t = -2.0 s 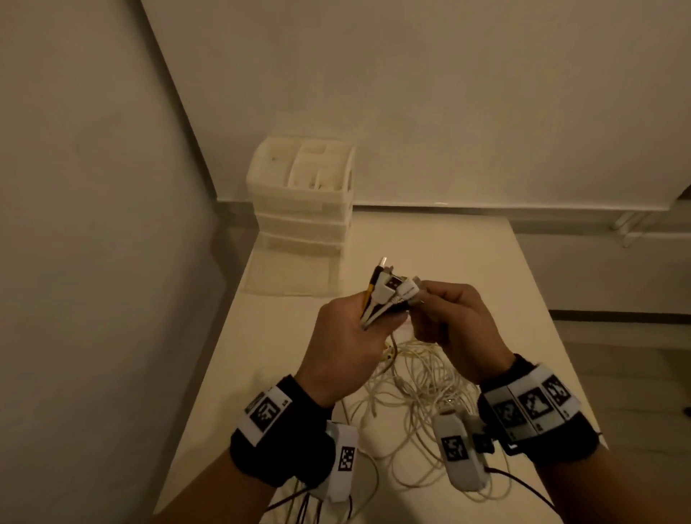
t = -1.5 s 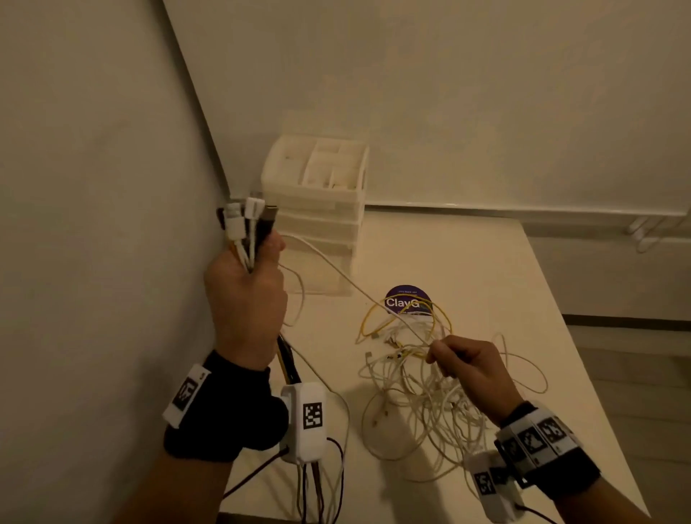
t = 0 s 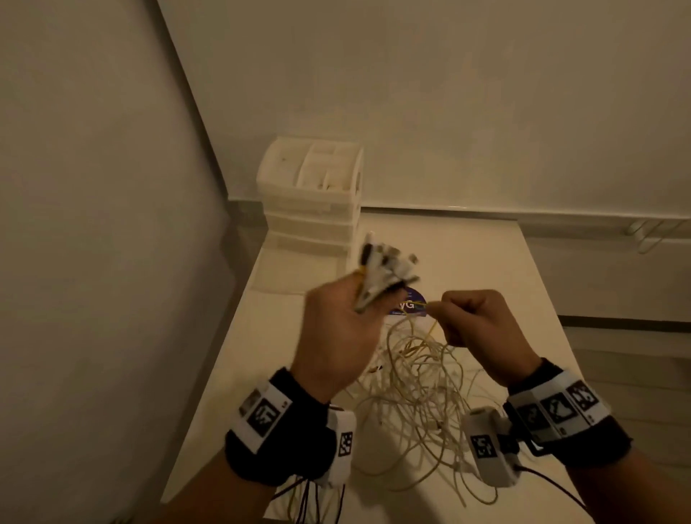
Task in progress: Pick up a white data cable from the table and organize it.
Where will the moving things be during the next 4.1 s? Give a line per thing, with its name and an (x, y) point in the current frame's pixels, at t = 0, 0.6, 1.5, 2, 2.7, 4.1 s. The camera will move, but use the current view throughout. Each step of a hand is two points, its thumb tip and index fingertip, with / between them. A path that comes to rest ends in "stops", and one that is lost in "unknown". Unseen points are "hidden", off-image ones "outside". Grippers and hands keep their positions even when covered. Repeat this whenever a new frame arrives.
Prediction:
bundle of data cables: (378, 281) (304, 217) (399, 267) (251, 183) (269, 239) hidden
white data cable: (421, 307) (393, 269) (437, 272) (367, 238) (394, 213) hidden
left hand: (403, 291)/(408, 275) (347, 211)/(348, 227) (417, 267)/(417, 254) (289, 161)/(281, 176) (296, 230)/(293, 232) unknown
right hand: (428, 302)/(460, 334) (427, 318)/(422, 341) (441, 261)/(459, 295) (429, 323)/(429, 346) (451, 280)/(446, 304) unknown

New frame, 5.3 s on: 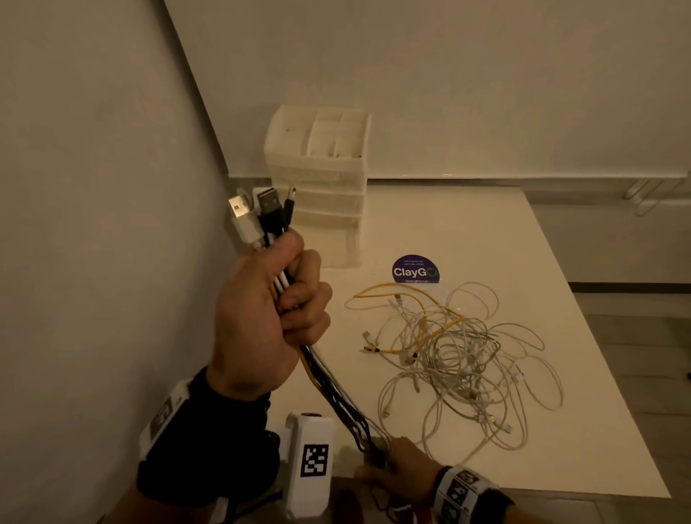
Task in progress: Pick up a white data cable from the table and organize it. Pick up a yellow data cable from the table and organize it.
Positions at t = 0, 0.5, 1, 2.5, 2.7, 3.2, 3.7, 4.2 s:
bundle of data cables: (283, 276) (334, 257) (353, 247) (276, 197) (381, 230) (388, 194) (358, 211) (357, 186)
yellow data cable: (408, 303) (404, 291) (414, 300) (375, 294) (398, 312) (435, 219) (404, 303) (406, 218)
left hand: (295, 241)/(280, 278) (343, 229)/(330, 266) (360, 215)/(355, 248) (296, 163)/(289, 201) (409, 248)/(415, 243) (418, 191)/(422, 211) (387, 209)/(385, 195) (385, 182)/(394, 199)
right hand: (348, 477)/(369, 474) (448, 312)/(431, 302) (456, 326)/(454, 331) (450, 317)/(454, 343) (447, 282)/(465, 308) (491, 259)/(467, 295) (455, 285)/(470, 318) (473, 242)/(460, 278)

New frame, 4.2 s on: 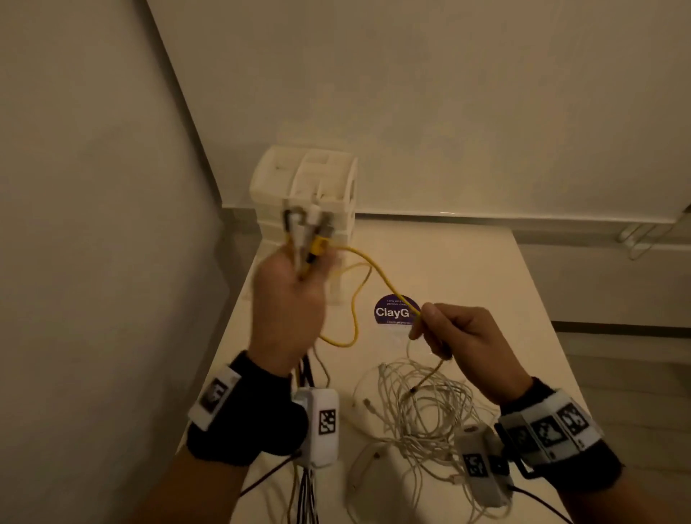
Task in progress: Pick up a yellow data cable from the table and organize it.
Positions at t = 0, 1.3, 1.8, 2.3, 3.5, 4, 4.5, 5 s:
bundle of data cables: (304, 246) (233, 333) (231, 363) (258, 325) (208, 327) (270, 287) (317, 281) (214, 250)
yellow data cable: (373, 268) (273, 512) (241, 487) (282, 444) (260, 445) (312, 406) (347, 389) (284, 381)
white data cable: hidden (334, 444) (334, 444) (334, 444) (344, 407) (421, 256) (340, 323) (321, 363)
left hand: (335, 243)/(341, 262) (242, 301)/(232, 340) (206, 345)/(207, 394) (222, 317)/(222, 359) (212, 300)/(212, 339) (273, 263)/(282, 308) (354, 264)/(336, 303) (201, 217)/(238, 262)
right hand: (429, 304)/(417, 340) (425, 515)/(420, 485) outside (282, 516)/(286, 505) (359, 427)/(357, 409) (423, 240)/(421, 240) (345, 333)/(341, 342) (381, 389)/(377, 409)

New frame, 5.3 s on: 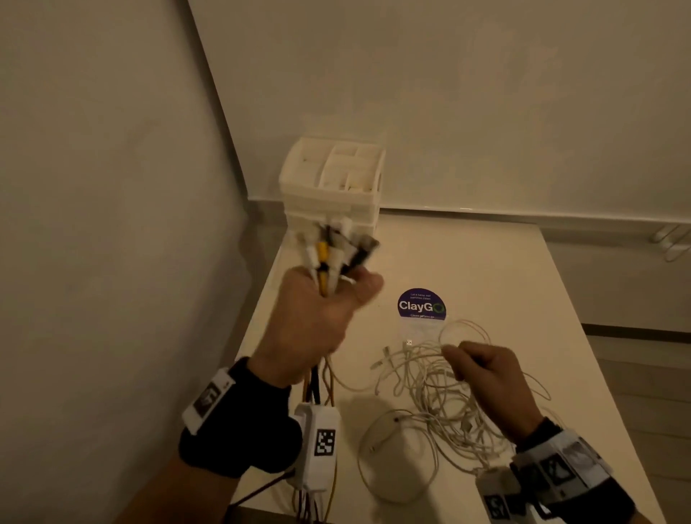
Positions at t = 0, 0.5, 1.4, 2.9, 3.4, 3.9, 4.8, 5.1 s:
bundle of data cables: (331, 270) (368, 282) (408, 300) (260, 334) (260, 359) (237, 322) (277, 330) (284, 319)
yellow data cable: (331, 384) (363, 390) (381, 406) (291, 450) (290, 437) (289, 428) (324, 432) (321, 423)
white data cable: (378, 373) (426, 304) (446, 299) outside (294, 518) (278, 492) hidden hidden
white data cable: hidden hidden hidden (379, 494) (379, 494) (379, 494) (392, 463) (399, 431)
left hand: (381, 276)/(365, 295) (397, 279)/(398, 305) (431, 311)/(437, 324) (271, 305)/(275, 333) (252, 346)/(261, 383) (195, 327)/(221, 350) (280, 289)/(292, 326) (289, 289)/(298, 319)
right hand: (444, 346)/(467, 383) (453, 326)/(446, 362) (447, 299)/(462, 341) outside/(468, 518) (268, 476)/(266, 466) (317, 517)/(324, 515) (419, 444)/(408, 417) (418, 429)/(416, 442)

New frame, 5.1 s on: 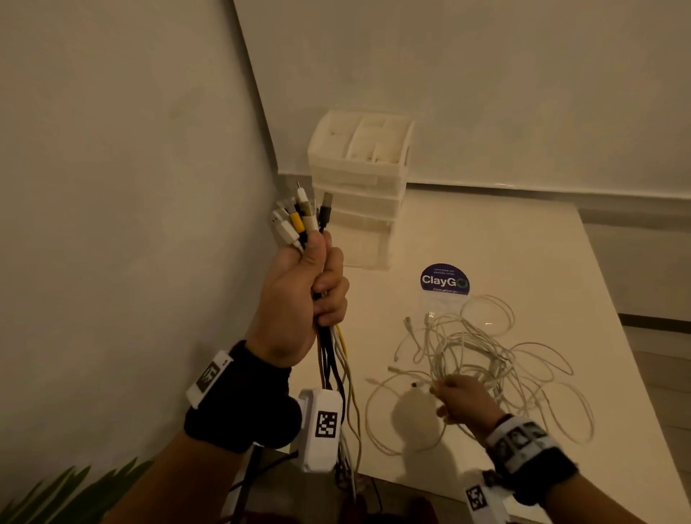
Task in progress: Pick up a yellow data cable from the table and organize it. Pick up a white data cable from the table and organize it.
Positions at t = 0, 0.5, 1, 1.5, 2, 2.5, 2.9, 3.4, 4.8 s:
bundle of data cables: (313, 259) (409, 261) (353, 231) (416, 272) (348, 226) (333, 222) (437, 224) (339, 188) (366, 249)
yellow data cable: (343, 351) (414, 361) (378, 321) (359, 325) (341, 329) (345, 334) (358, 315) (375, 292) (366, 356)
white data cable: (416, 384) (439, 289) (415, 305) (445, 298) (411, 268) (415, 271) (478, 244) (434, 229) (443, 249)
left hand: (318, 231)/(326, 260) (447, 250)/(436, 278) (356, 201)/(373, 236) (443, 298)/(444, 293) (374, 225)/(366, 251) (371, 221)/(350, 257) (459, 227)/(459, 240) (362, 171)/(366, 188) (389, 253)/(379, 280)
right hand: (435, 390)/(433, 402) (423, 310)/(421, 297) (439, 351)/(429, 371) (454, 298)/(480, 332) (457, 322)/(440, 340) (472, 297)/(487, 323) (484, 254)/(475, 282) (476, 297)/(495, 329) (487, 284)/(479, 298)

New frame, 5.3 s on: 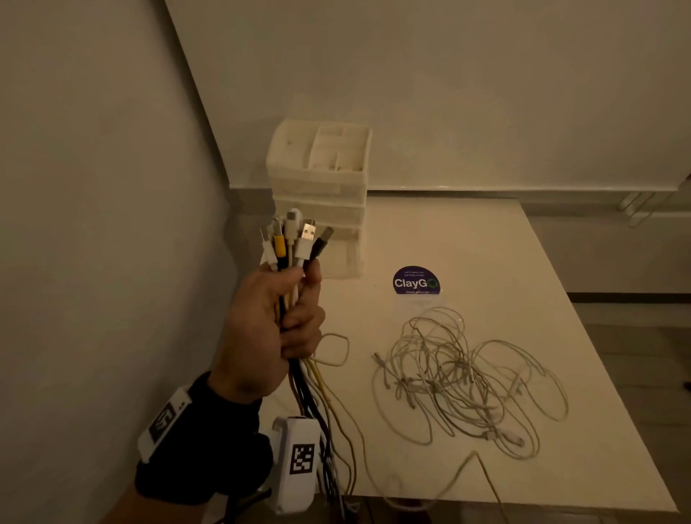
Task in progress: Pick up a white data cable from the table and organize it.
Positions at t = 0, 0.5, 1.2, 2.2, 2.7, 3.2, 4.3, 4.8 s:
bundle of data cables: hidden hidden (292, 326) (435, 230) (415, 223) (356, 190) (438, 244) (378, 220)
yellow data cable: hidden hidden (332, 430) hidden hidden (412, 287) hidden (401, 327)
white data cable: (389, 373) (389, 373) (387, 373) (459, 252) (451, 257) (428, 281) (457, 270) (424, 255)

